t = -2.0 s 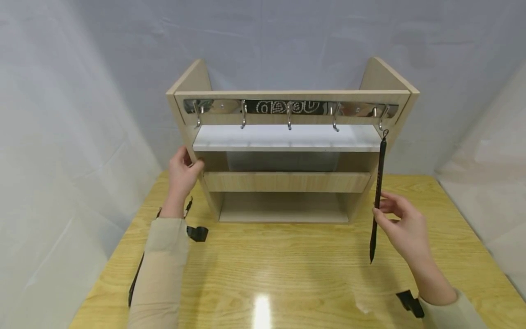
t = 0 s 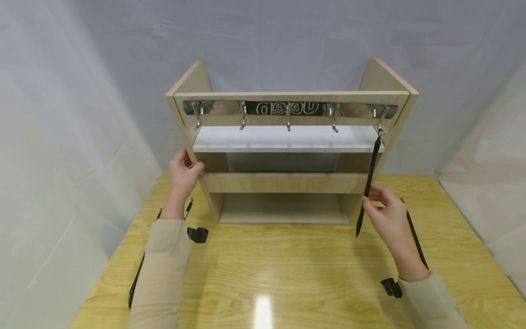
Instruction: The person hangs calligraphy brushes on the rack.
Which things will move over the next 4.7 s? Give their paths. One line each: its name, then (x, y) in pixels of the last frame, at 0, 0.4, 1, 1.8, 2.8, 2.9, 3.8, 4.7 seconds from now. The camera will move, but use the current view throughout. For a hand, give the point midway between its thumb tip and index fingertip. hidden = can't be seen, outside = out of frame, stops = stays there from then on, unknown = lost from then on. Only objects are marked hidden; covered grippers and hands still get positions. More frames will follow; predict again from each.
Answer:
black calligraphy brush with hanging loop: (368, 185) (367, 182) (364, 179) (363, 177) stops
right hand: (356, 192) (354, 189) (352, 185) (351, 182) (349, 182) (349, 182) (349, 183) (359, 186)

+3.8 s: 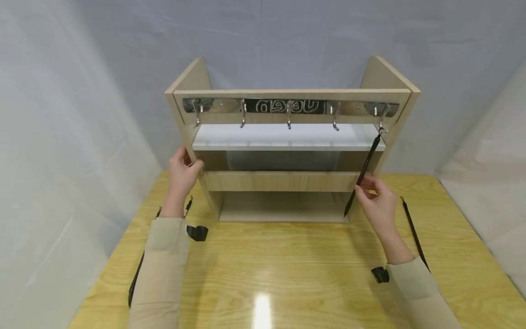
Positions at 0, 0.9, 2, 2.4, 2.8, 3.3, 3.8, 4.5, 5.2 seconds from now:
right hand: (349, 182) (359, 184) (383, 197) (389, 202) (398, 207) (406, 211) (408, 215) (408, 221) (405, 223)

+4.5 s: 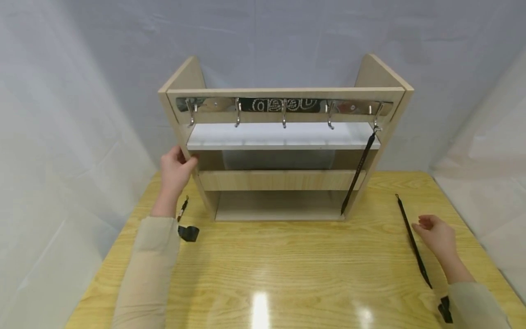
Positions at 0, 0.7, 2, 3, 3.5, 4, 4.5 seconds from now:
black calligraphy brush with hanging loop: (413, 240) (413, 240) (413, 239) (412, 240) (413, 236) (418, 230) (420, 223)
right hand: (404, 219) (401, 221) (398, 228) (399, 230) (400, 227) (405, 223) (407, 218)

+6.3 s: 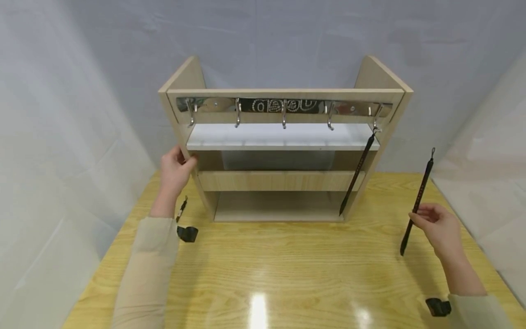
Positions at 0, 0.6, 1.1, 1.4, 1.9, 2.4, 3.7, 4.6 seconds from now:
black calligraphy brush with hanging loop: (417, 205) (405, 200) (395, 197) (389, 195) (379, 191) (369, 190) (350, 184) (340, 182)
right hand: (400, 209) (390, 207) (379, 204) (374, 203) (364, 201) (356, 200) (337, 194) (327, 192)

